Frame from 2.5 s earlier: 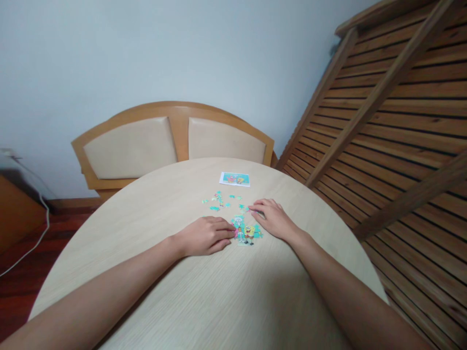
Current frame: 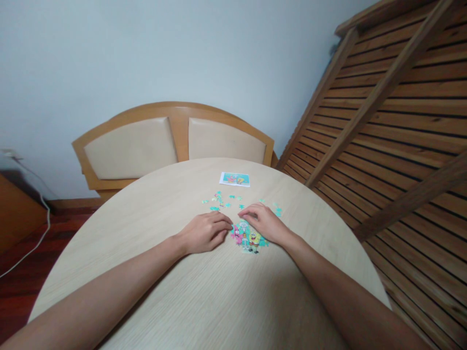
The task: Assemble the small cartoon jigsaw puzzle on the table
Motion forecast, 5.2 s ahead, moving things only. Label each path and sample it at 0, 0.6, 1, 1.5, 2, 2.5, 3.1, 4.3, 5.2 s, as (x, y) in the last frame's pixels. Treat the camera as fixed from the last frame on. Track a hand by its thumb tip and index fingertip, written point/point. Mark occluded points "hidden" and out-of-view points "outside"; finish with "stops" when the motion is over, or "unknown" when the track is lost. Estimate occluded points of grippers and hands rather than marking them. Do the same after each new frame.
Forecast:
partly assembled cartoon jigsaw puzzle: (248, 237) (248, 238) (248, 238) (245, 231) stops
small turquoise puzzle piece: (240, 218) (255, 211) (256, 212) (259, 214) (258, 214) (258, 215) (251, 215) hidden hidden
left hand: (226, 232)/(234, 232) (227, 236)/(237, 232) (229, 237)/(237, 233) (231, 235)/(236, 231) (231, 238)/(236, 234) (230, 236)/(237, 231) (228, 235)/(237, 230) (223, 223)/(222, 224) (225, 224)/(220, 228)
right hand: (243, 215)/(238, 217) (258, 210)/(256, 209) (256, 213)/(256, 211) (259, 215)/(257, 213) (257, 215)/(257, 213) (258, 216)/(257, 211) (251, 217)/(249, 215) (236, 238)/(230, 228) (238, 243)/(232, 232)

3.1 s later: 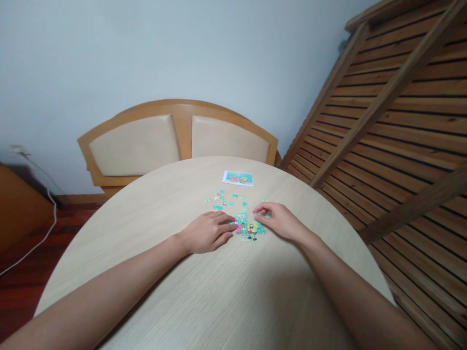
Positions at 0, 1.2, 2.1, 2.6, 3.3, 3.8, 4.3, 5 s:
puzzle piece with dark pink mark: hidden hidden hidden hidden hidden (223, 222) (233, 238) (237, 242)
left hand: (232, 235)/(241, 230) (226, 222)/(225, 224) (229, 223)/(223, 227) (227, 225)/(225, 217) (225, 217)/(226, 206) (224, 219)/(225, 220) (233, 241)/(235, 238) (216, 208)/(218, 206)
right hand: (255, 217)/(253, 215) (240, 238)/(233, 227) (241, 243)/(236, 232) (242, 241)/(236, 231) (241, 240)/(237, 231) (244, 233)/(240, 227) stops

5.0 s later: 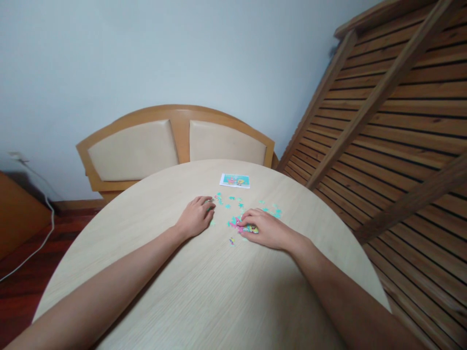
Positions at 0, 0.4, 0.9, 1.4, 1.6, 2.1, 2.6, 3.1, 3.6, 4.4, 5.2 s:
small pink puzzle piece: hidden hidden (224, 219) (221, 228) (224, 233) (230, 236) (231, 233) stops
left hand: (213, 211)/(215, 208) (219, 215)/(220, 202) (224, 222)/(225, 220) (222, 229)/(226, 225) (225, 234)/(227, 231) (233, 239)/(232, 235) (231, 235)/(232, 234) (229, 231)/(228, 230) (232, 234)/(232, 233) (231, 236)/(230, 237) (229, 239)/(234, 238)

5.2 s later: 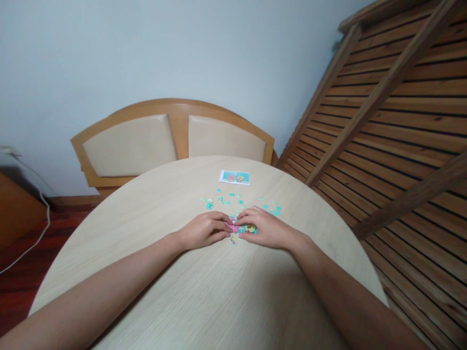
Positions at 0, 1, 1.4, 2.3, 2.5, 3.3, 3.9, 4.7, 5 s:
left hand: (229, 236)/(234, 234) (228, 229)/(232, 234) (228, 229)/(232, 233) (227, 229)/(233, 233) (227, 229)/(233, 233) (228, 229)/(232, 232) (224, 227)/(231, 226) (224, 227)/(231, 226) (210, 209)/(216, 207)
right hand: (242, 234)/(234, 228) (235, 246)/(230, 237) (234, 245)/(230, 238) (239, 242)/(234, 234) (237, 241)/(234, 234) (232, 246)/(231, 236) (232, 242)/(232, 234) (232, 240)/(233, 238) (232, 236)/(232, 234)

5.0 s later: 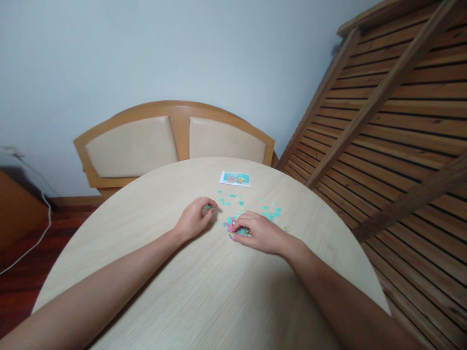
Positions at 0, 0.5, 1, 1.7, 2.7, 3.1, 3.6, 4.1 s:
partly assembled cartoon jigsaw puzzle: (242, 230) (242, 230) (242, 230) (242, 230) (246, 240) (248, 249) stops
puzzle piece with dark pink mark: (230, 236) (230, 236) (230, 236) (230, 236) (231, 251) (234, 263) stops
small pale turquoise puzzle piece: hidden (242, 212) (242, 212) (246, 206) (255, 215) (252, 218) (253, 221) (253, 222)
left hand: (211, 210)/(216, 208) (202, 212)/(201, 213) (205, 220)/(208, 218) (220, 220)/(220, 218) (227, 243)/(237, 241) (233, 251)/(242, 245) stops
right hand: (233, 237)/(232, 235) (282, 203)/(278, 201) (279, 207)/(276, 205) (249, 210)/(242, 204) (256, 215)/(254, 217) (253, 219)/(252, 216) (255, 223)/(254, 219) (253, 224)/(254, 220)

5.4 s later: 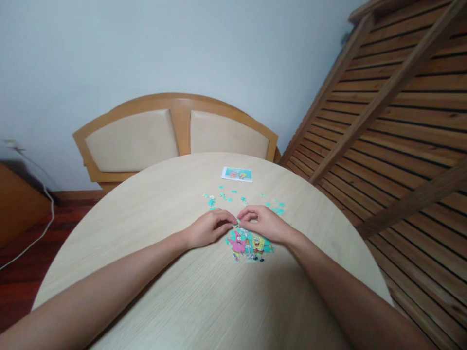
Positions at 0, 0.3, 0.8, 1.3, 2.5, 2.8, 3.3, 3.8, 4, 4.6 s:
partly assembled cartoon jigsaw puzzle: (250, 244) (250, 244) (250, 244) (250, 244) (247, 224) stops
puzzle piece with dark pink mark: (236, 258) (236, 258) (236, 258) (236, 258) (234, 234) (235, 234) hidden hidden hidden hidden
small yellow-green patterned puzzle piece: hidden hidden hidden hidden (285, 222) (264, 217) (249, 217) (245, 223) (242, 226) (236, 233)
right hand: (239, 225)/(237, 222) (244, 226)/(241, 225) (248, 231)/(243, 228) (264, 205)/(260, 205) (285, 227)/(289, 225) (264, 220)/(263, 220) (248, 222)/(249, 219) (242, 227)/(248, 225) (239, 231)/(242, 225) (237, 233)/(239, 234)

